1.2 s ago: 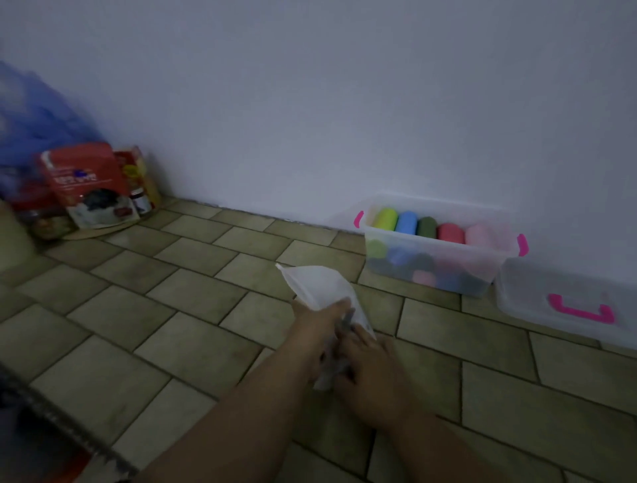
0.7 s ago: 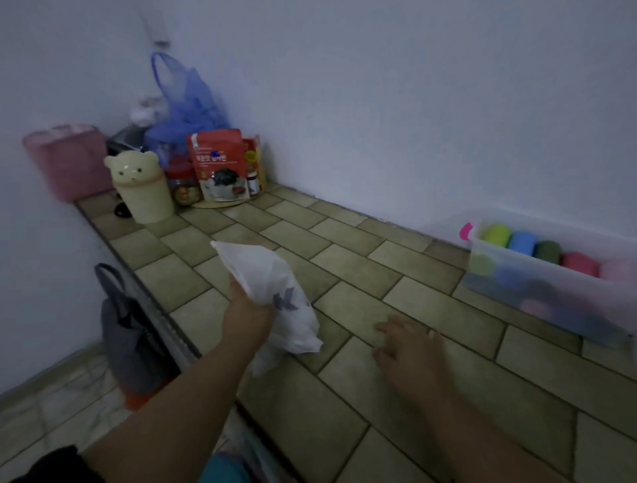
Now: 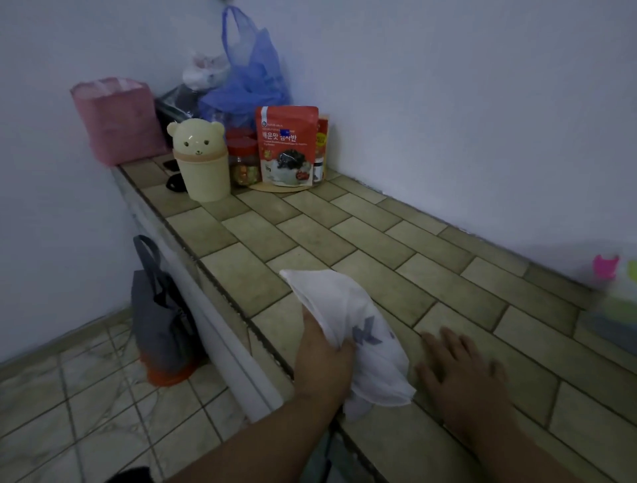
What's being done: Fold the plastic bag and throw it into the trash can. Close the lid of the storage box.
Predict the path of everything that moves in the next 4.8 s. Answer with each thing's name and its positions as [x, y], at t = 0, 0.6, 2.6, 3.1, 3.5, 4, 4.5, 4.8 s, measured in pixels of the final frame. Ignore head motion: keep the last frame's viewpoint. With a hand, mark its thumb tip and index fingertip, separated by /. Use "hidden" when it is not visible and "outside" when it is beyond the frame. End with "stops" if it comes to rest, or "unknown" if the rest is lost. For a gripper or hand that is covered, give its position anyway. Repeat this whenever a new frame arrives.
white plastic bag: [353, 334] [224, 330] outside hidden hidden hidden hidden hidden
left hand: [350, 332]/[311, 294] [217, 353]/[203, 329] outside [451, 400]/[439, 340] [487, 417]/[473, 360] outside/[602, 356] outside/[599, 356] outside/[635, 322]
right hand: [420, 364]/[426, 329] [270, 383]/[271, 375] [247, 454]/[244, 445] [496, 381]/[519, 363] [518, 399]/[531, 375] outside outside outside

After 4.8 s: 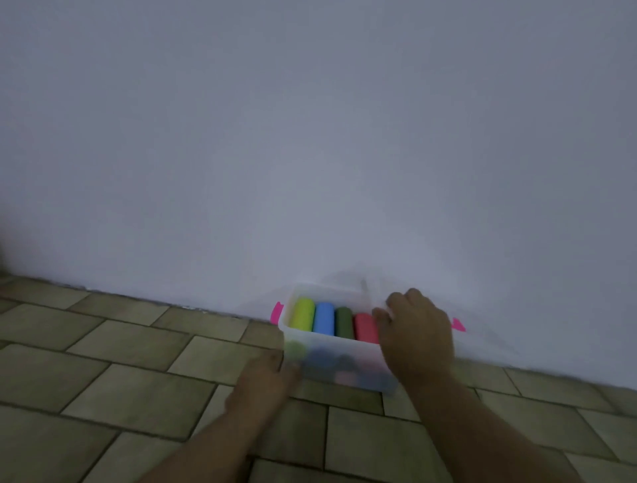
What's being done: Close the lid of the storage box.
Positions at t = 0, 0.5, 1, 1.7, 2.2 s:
clear storage box lid with pink handle: [438, 321] [355, 321] [351, 326] [351, 321] [350, 319]
left hand: [299, 360]/[294, 361] [303, 292]/[287, 298] [294, 308]/[285, 309] [323, 297]/[299, 284] [301, 299]/[266, 294]
right hand: [378, 305]/[389, 316] [334, 296]/[336, 301] [420, 327]/[419, 331] [398, 309]/[397, 299] [408, 316]/[447, 310]

